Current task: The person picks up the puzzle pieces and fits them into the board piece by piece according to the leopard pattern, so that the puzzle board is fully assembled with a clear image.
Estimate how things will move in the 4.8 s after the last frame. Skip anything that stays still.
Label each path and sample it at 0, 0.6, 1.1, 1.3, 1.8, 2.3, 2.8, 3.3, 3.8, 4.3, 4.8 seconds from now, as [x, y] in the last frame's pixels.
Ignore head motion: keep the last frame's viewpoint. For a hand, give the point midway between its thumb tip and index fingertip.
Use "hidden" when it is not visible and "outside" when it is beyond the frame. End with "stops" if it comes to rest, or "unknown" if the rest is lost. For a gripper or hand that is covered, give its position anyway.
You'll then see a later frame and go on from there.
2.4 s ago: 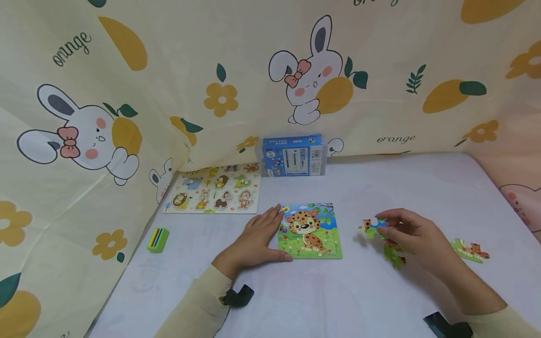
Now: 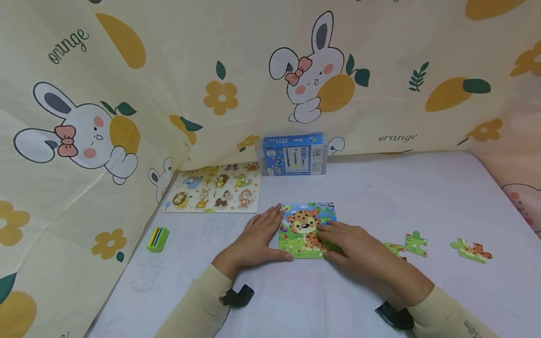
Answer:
green puzzle piece with leopard tail: [395, 249] [395, 249] [395, 249] [395, 249] [394, 253] [394, 248] [377, 244] [365, 242] [349, 235] [332, 237] [329, 238]
right hand: [324, 244] [342, 224] [407, 207] [418, 208] [394, 252] [389, 243] [379, 236] [367, 235] [352, 226] [336, 228] [332, 234]

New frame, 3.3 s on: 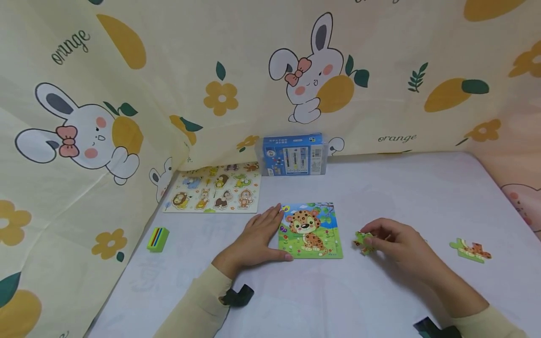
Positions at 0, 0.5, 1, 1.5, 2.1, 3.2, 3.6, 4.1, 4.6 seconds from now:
green puzzle piece with leopard tail: [364, 241] [349, 234] [332, 236] [328, 238] [329, 242] stops
green grass puzzle piece: [415, 244] [415, 244] [415, 244] [415, 244] [415, 244] [415, 244] [415, 244] [416, 242] [393, 240]
right hand: [367, 235] [351, 226] [336, 228] [331, 234] [331, 242] [439, 202] [431, 211] [412, 242] [391, 233]

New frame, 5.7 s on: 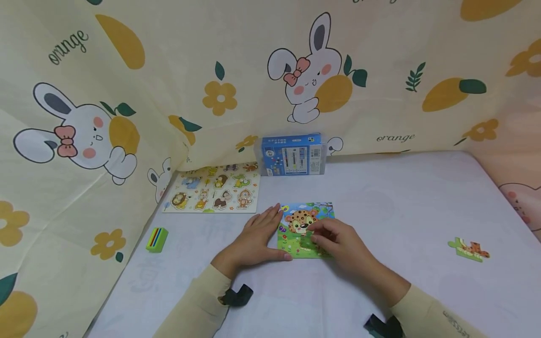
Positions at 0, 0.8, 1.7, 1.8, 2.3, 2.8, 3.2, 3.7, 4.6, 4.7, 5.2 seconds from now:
green grass puzzle piece: [308, 241] [294, 240] [292, 242] stops
puzzle piece with leopard body: [469, 249] [469, 249] [469, 249] [469, 249] [469, 249] [469, 249] [469, 249] [469, 249] [445, 233] [436, 232] [393, 235]
right hand: [315, 234] [294, 235] [296, 238] [300, 235] [341, 223] [416, 212] [467, 206] [466, 223] [436, 232] [428, 228] [389, 233]

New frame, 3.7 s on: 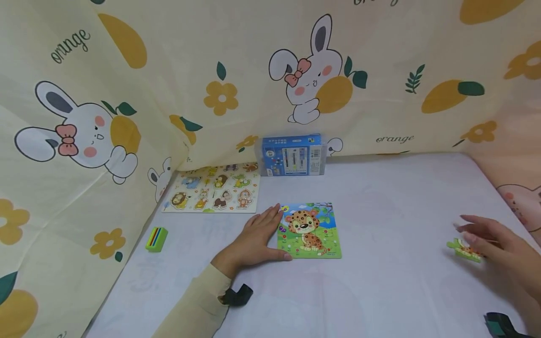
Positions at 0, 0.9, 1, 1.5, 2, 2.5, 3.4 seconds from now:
puzzle piece with leopard body: [466, 250] [444, 233] [435, 232] [392, 235] [343, 236] [313, 240] hidden
right hand: [465, 224] [435, 232] [427, 229] [389, 233] [345, 236] [314, 240] unknown

